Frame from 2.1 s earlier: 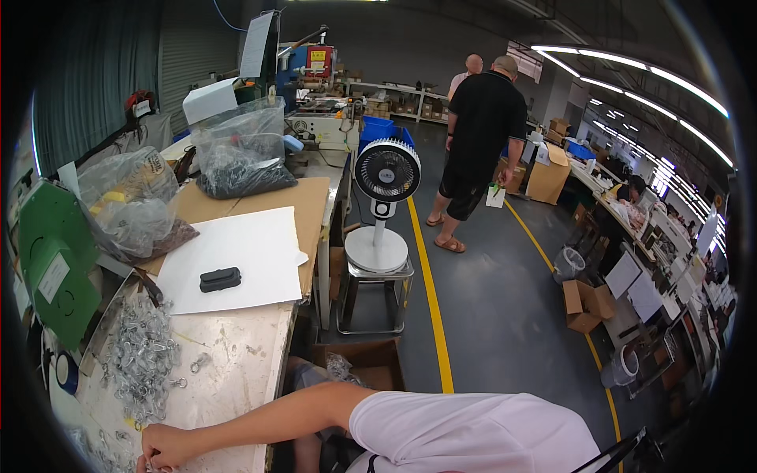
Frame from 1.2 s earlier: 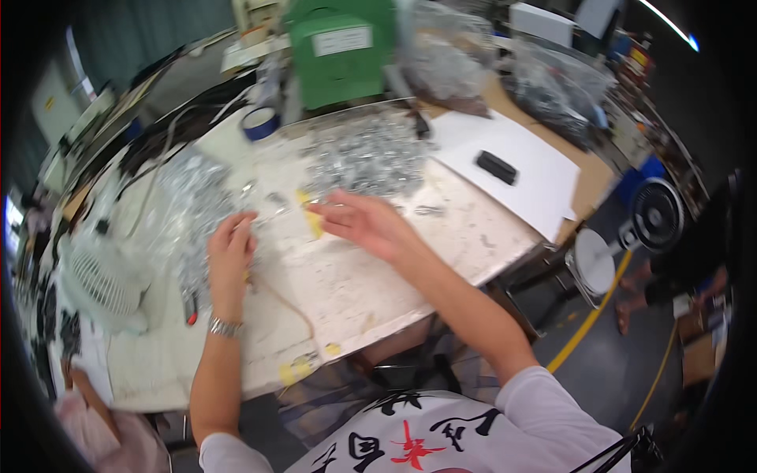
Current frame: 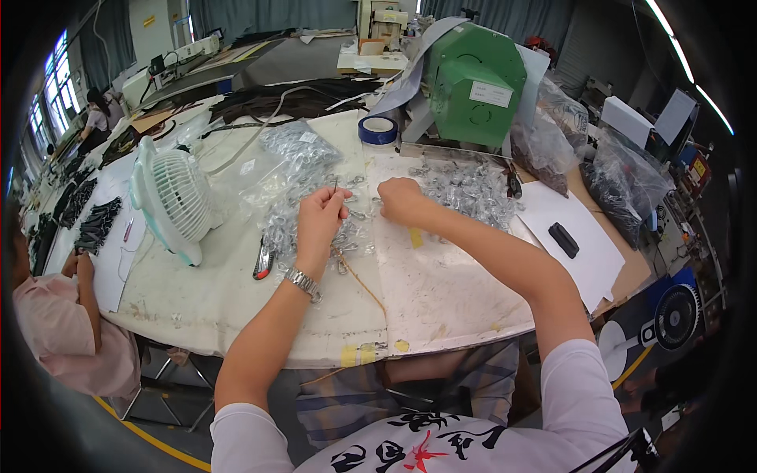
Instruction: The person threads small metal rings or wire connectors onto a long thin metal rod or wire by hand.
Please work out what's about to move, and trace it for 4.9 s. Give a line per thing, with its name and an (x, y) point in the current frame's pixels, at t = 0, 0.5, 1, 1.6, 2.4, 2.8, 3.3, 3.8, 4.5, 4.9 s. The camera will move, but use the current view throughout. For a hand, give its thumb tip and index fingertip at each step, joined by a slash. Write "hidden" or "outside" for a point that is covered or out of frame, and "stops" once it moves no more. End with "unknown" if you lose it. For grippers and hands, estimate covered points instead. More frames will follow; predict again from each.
thin metal needle tool with yellow cord: (332, 199) (364, 216) (367, 224) (355, 235) (335, 235) (326, 235) (367, 227) (379, 233) (365, 226) (360, 221)
metal snap hook in plastic sleeve: (377, 202) (389, 229) (383, 243) (369, 237) (380, 250) (355, 255) (393, 258) (399, 230) (388, 221) (394, 227)
left hand: (341, 194)/(350, 196) (379, 219)/(377, 224) (379, 233)/(374, 238) (361, 233)/(356, 239) (370, 236)/(362, 248) (337, 231)/(328, 236) (381, 235)/(379, 233) (399, 237)/(400, 242) (390, 231)/(391, 233) (382, 221)/(387, 225)
right hand: (384, 211)/(388, 201) (396, 236)/(389, 236) (389, 251)/(380, 250) (368, 247)/(373, 249) (377, 257)/(372, 261) (359, 249)/(357, 258) (387, 247)/(382, 260) (404, 217)/(389, 228) (418, 216)/(405, 220) (425, 210)/(411, 215)

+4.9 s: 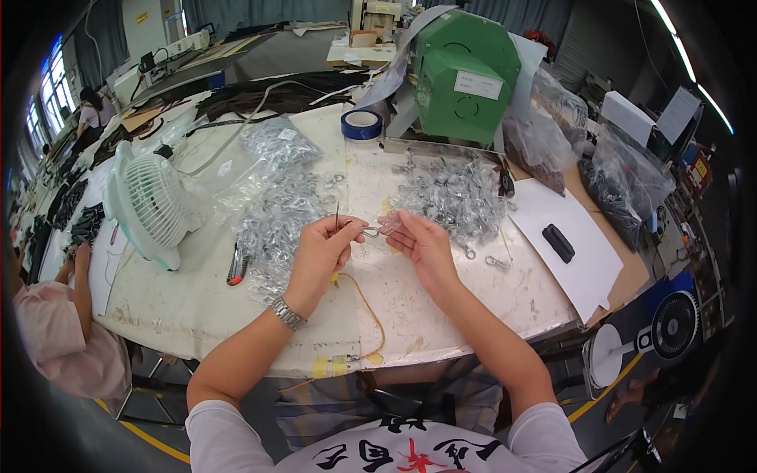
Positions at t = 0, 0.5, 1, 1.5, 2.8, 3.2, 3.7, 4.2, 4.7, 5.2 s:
thin metal needle tool with yellow cord: (336, 225) (349, 239) (353, 239) (327, 240) hidden hidden hidden hidden (284, 193) (304, 199)
metal snap hook in plastic sleeve: (373, 231) (377, 232) (376, 232) (328, 248) hidden hidden hidden hidden hidden hidden
left hand: (359, 225)/(365, 228) (366, 238)/(367, 226) (368, 239)/(371, 230) (335, 233)/(337, 240) (332, 225)/(341, 224) (356, 249)/(360, 242) (343, 230)/(350, 232) (293, 200)/(299, 195) (295, 188)/(304, 188) (314, 199)/(321, 203)
right hand: (407, 212)/(393, 217) (399, 219)/(384, 219) (381, 232)/(373, 228) (348, 246)/(340, 233) (347, 234)/(340, 239) (349, 244)/(348, 248) (344, 243)/(346, 245) (321, 257)/(331, 243) (343, 253)/(347, 231) (356, 231)/(357, 234)

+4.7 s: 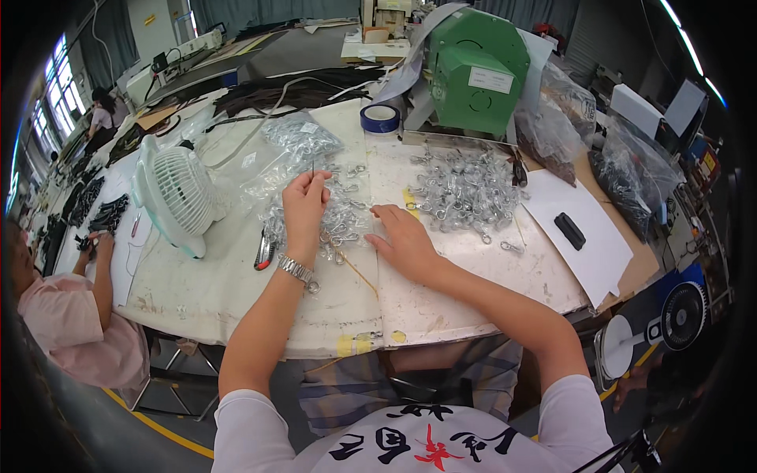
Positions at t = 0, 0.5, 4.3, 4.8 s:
thin metal needle tool with yellow cord: (312, 180) (331, 185) hidden hidden
left hand: (323, 174)/(332, 175) (341, 185)/(348, 190) unknown
right hand: (370, 236)/(373, 215) (381, 216)/(382, 219) (364, 234)/(359, 229) (358, 221)/(355, 227)

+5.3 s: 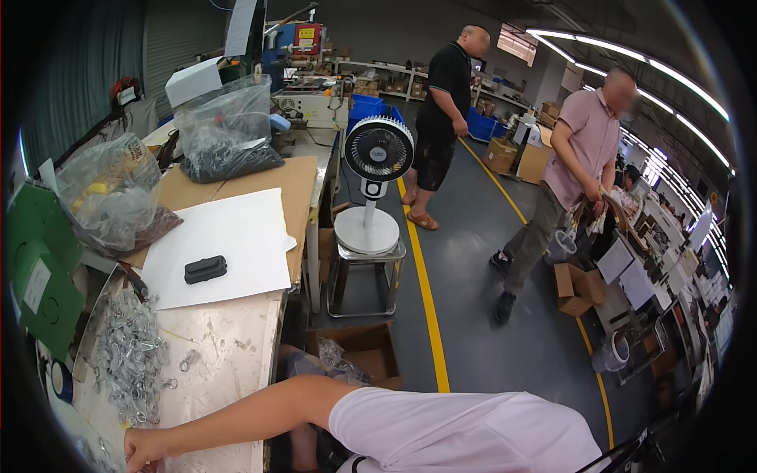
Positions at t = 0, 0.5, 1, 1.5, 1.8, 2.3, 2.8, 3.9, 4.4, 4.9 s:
thin metal needle tool with yellow cord: hidden hidden outside outside outside outside hidden outside outside (132, 466)
metal snap hook in plastic sleeve: hidden outside (144, 470) (139, 466) (137, 469) (142, 472) outside (132, 465) (142, 463) (147, 458)

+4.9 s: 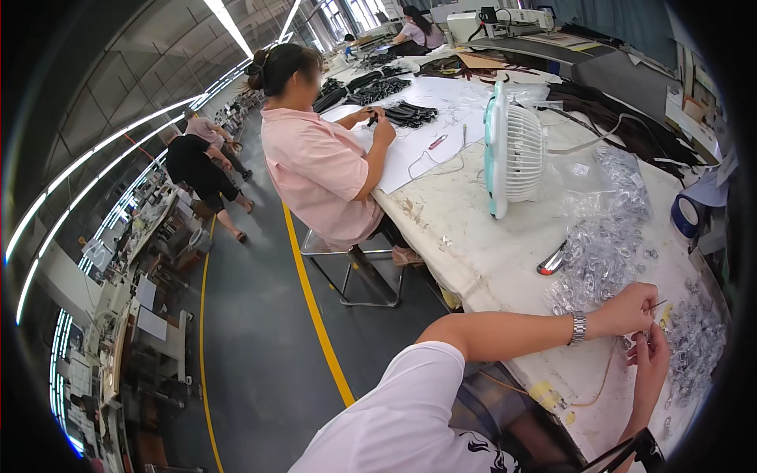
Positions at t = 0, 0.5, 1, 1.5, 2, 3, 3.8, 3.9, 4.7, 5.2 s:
thin metal needle tool with yellow cord: (652, 307) (656, 292) (648, 322) (651, 332) (647, 298) (644, 294) (655, 316) (653, 314) (660, 319) (658, 325)
metal snap hook in plastic sleeve: (649, 335) (657, 327) (656, 332) (660, 334) (687, 325) hidden hidden hidden hidden hidden
metal snap hook in plastic sleeve: (626, 344) (626, 344) (626, 344) (626, 344) (626, 344) (643, 332) (655, 333) (654, 332) (666, 340) (661, 334)
left hand: (648, 321)/(645, 317) (654, 316)/(654, 319) (650, 325)/(643, 331) (645, 340)/(646, 344) (649, 301)/(651, 309) (649, 315)/(647, 318) (654, 321)/(643, 314) (654, 320)/(645, 313) (657, 326)/(648, 327) (654, 339)/(645, 347)
right hand: (643, 333)/(643, 322) (657, 339)/(648, 348) (663, 336)/(653, 342) (661, 342)/(653, 345) (695, 333)/(687, 326) (650, 326)/(641, 323) (653, 327)/(646, 334) (653, 327)/(647, 335) (682, 326)/(673, 315) (673, 324)/(661, 316)

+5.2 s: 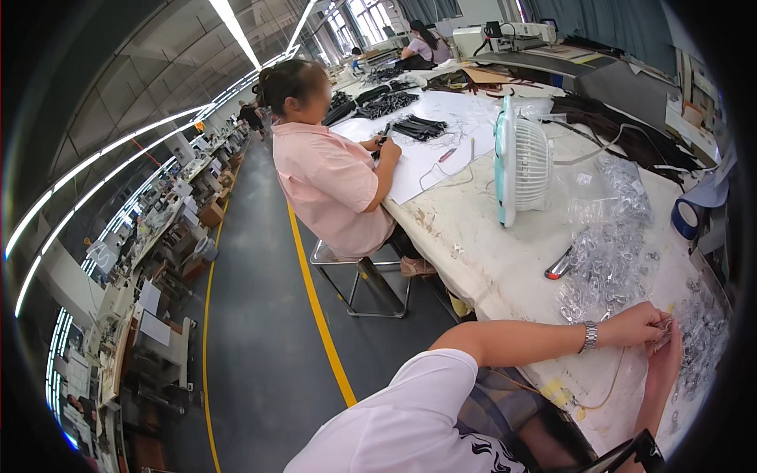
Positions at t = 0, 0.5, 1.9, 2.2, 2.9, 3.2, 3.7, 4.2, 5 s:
thin metal needle tool with yellow cord: (661, 322) (635, 316) (648, 304) (649, 307) (649, 297) (648, 297) (648, 295) (651, 314) (646, 300)
metal snap hook in plastic sleeve: (665, 330) (640, 322) (661, 318) (664, 321) (662, 312) (661, 313) (662, 314) (661, 321) (648, 328)
left hand: (658, 335)/(650, 343) (637, 331)/(628, 339) (654, 322)/(650, 324) (655, 320)/(652, 324) (657, 309)/(659, 308) (657, 310)/(656, 309) (656, 311)/(657, 308) (659, 325)/(663, 312) (652, 313)/(648, 314)
right hand: (676, 320)/(664, 314) (653, 309)/(640, 300) (674, 319)/(662, 311) (681, 319)/(670, 310) (678, 320)/(667, 312) (681, 321)/(668, 313) (676, 323)/(665, 311) (669, 322)/(660, 311) (646, 329)/(643, 316)

